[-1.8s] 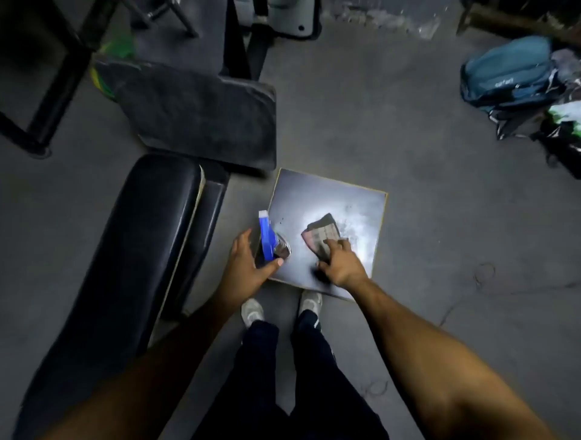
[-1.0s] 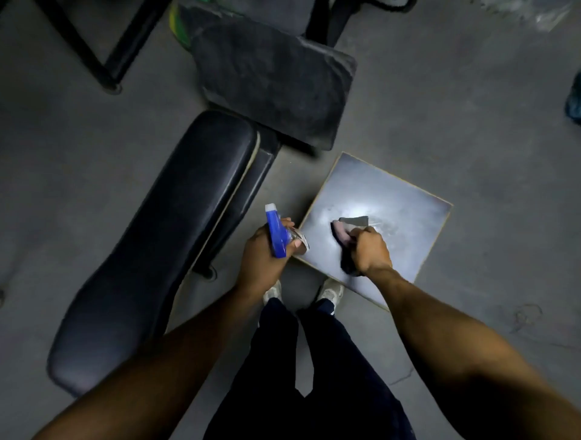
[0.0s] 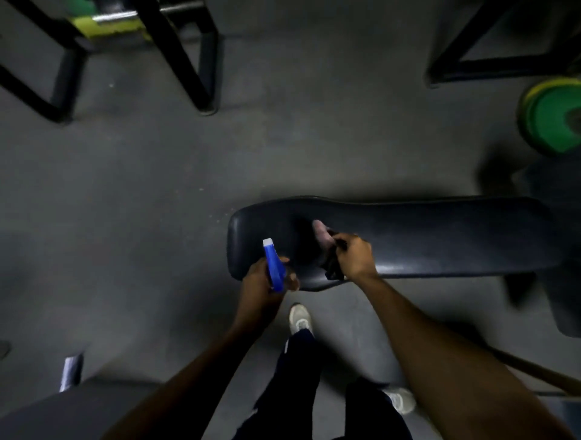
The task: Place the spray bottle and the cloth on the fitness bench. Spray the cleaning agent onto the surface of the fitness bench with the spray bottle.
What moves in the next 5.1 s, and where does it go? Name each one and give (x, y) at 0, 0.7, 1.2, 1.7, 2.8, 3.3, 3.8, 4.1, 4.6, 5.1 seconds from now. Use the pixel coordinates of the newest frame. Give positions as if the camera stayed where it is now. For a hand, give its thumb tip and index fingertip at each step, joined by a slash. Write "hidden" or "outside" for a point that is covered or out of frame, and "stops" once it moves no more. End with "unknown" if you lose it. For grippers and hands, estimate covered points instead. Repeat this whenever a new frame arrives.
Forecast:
clear spray bottle with blue trigger head: (279, 275) (235, 254) (321, 255) (529, 310) outside (524, 269) (521, 268) (518, 285) (496, 269) (486, 301)
grey and pink plaid cloth: (327, 246) (279, 245) (271, 240) stops
left hand: (293, 279)/(289, 274) (247, 258)/(244, 248) (332, 259)/(334, 241) (528, 321)/(558, 314) (538, 237)/(531, 225) (485, 242)/(502, 226) (483, 251)/(500, 226) (490, 249)/(502, 225) (469, 242)/(487, 219) (454, 256)/(466, 227)
right hand: (339, 246)/(329, 247) (288, 258)/(286, 256) (334, 263)/(328, 235) (534, 310)/(523, 267) outside (529, 239)/(529, 244) (530, 245)/(529, 253) (524, 267)/(528, 272) (504, 243)/(503, 251) (485, 273)/(491, 280)

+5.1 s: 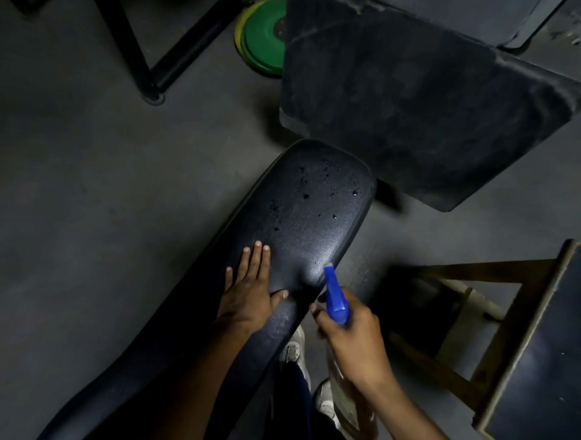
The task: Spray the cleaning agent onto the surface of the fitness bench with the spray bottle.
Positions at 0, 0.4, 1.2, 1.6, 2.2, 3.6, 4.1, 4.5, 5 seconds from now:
clear spray bottle with blue trigger head: (344, 354) (331, 332) (290, 419) outside outside outside outside outside outside
left hand: (285, 288)/(263, 244) (287, 288)/(263, 245) (253, 330)/(226, 283) (239, 345)/(212, 298) (218, 381)/(189, 330) (208, 427)/(160, 395) outside outside outside
right hand: (313, 308)/(324, 315) (310, 282)/(322, 296) (283, 355)/(291, 366) (262, 387)/(274, 399) (230, 422)/(240, 428) outside outside outside outside

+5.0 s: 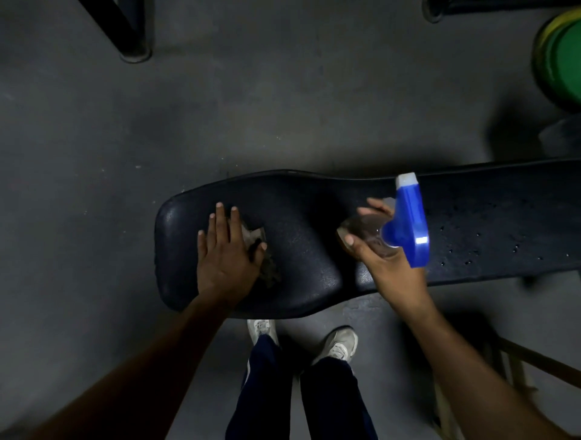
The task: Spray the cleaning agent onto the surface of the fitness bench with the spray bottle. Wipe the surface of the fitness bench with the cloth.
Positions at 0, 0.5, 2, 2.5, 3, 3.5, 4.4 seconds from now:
clear spray bottle with blue trigger head: (386, 231) (388, 229) (361, 230) stops
grey and pink plaid cloth: (253, 249) (250, 252) (490, 338) outside outside (571, 227) outside
left hand: (261, 242)/(231, 208) (245, 253)/(219, 228) (480, 332)/(487, 319) outside outside (550, 194)/(563, 160) (553, 196)/(564, 160)
right hand: (348, 236)/(367, 206) (349, 259)/(369, 237) (500, 363)/(504, 343) outside outside (556, 236)/(574, 217) outside

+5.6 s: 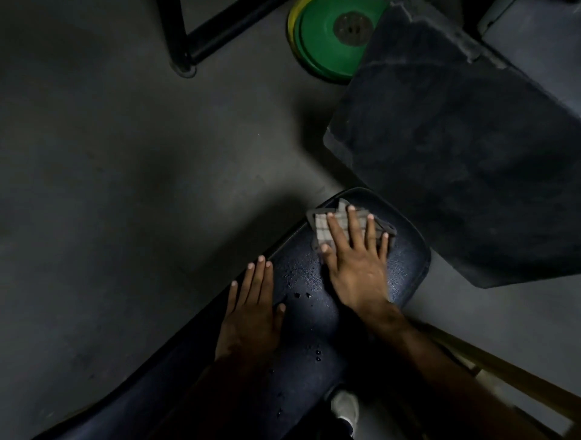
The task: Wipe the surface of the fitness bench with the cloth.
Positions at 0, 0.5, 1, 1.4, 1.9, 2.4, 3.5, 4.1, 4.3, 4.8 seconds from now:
grey and pink plaid cloth: (349, 231) (384, 279) (363, 333) (346, 337) (334, 302) (304, 282) (309, 366) (251, 414) (249, 372) (287, 409)
left hand: (280, 303)/(266, 265) (295, 315)/(266, 272) (288, 342)/(254, 302) (280, 371)/(243, 334) (261, 383)/(220, 351) (268, 393)/(221, 348) outside/(211, 409) outside/(203, 436) stops
right hand: (327, 245)/(331, 216) (374, 296)/(373, 264) (353, 347)/(341, 312) (319, 346)/(313, 307) (313, 308)/(309, 275) (294, 291)/(283, 262) (307, 375)/(290, 344) (255, 418)/(233, 387) (244, 374)/(229, 341) (291, 420)/(271, 388)

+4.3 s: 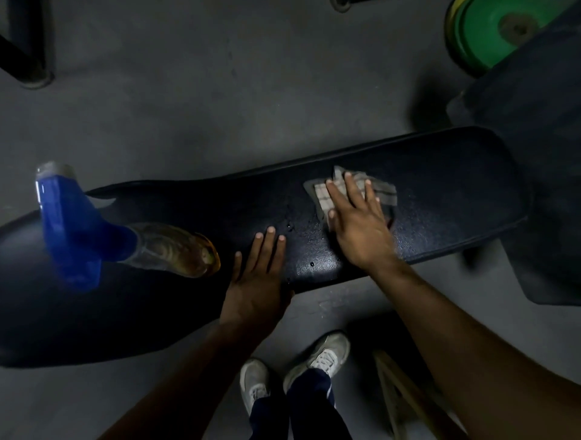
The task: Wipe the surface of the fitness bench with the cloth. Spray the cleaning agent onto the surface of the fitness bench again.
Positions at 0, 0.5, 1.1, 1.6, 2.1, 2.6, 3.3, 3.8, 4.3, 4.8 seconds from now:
clear spray bottle with blue trigger head: (129, 243) (129, 243) (129, 243) (129, 243) (129, 243) (129, 243) (129, 243) (129, 243) (199, 229) (284, 351)
grey and pink plaid cloth: (350, 197) (363, 245) (343, 210) (295, 211) (291, 236) (305, 251) (363, 224) (366, 234) stops
left hand: (292, 288)/(280, 235) (291, 288)/(279, 235) (288, 292)/(268, 244) (286, 290)/(263, 248) (287, 290)/(258, 246) (277, 319)/(259, 273) (256, 348)/(245, 291) (191, 359)/(182, 299) (151, 376)/(155, 311) (175, 366)/(152, 314)
right hand: (333, 210)/(331, 181) (352, 266)/(347, 234) (333, 230)/(326, 200) (287, 239)/(270, 212) (284, 278)/(260, 248) (309, 283)/(278, 245) (343, 239)/(353, 213) (145, 290)/(183, 191) (82, 255)/(83, 230) (219, 353)/(228, 341)

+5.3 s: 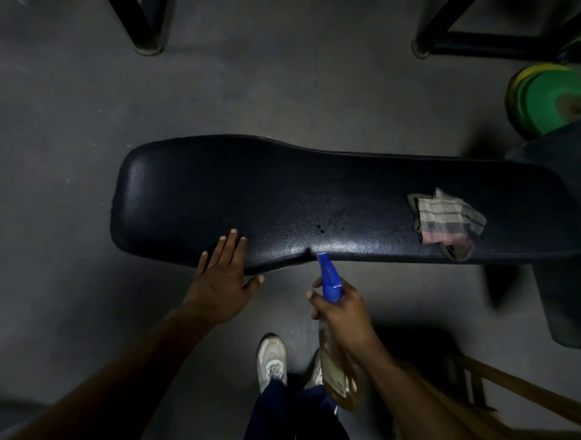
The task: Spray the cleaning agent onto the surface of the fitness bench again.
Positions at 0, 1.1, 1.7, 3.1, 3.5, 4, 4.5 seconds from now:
clear spray bottle with blue trigger head: (333, 333) (359, 288) (299, 281) (302, 256) (287, 264) (288, 311) (267, 284)
left hand: (262, 271)/(241, 233) (230, 252)/(202, 215) (233, 262)/(199, 216) (234, 266)/(199, 216) (233, 265)/(200, 216) (217, 260)/(176, 218) (199, 261)/(151, 223)
right hand: (308, 294)/(317, 294) (333, 248)/(342, 251) (270, 248)/(278, 250) (275, 220)/(281, 220) (254, 233)/(261, 236) (250, 294)/(256, 289) (224, 266)/(238, 263)

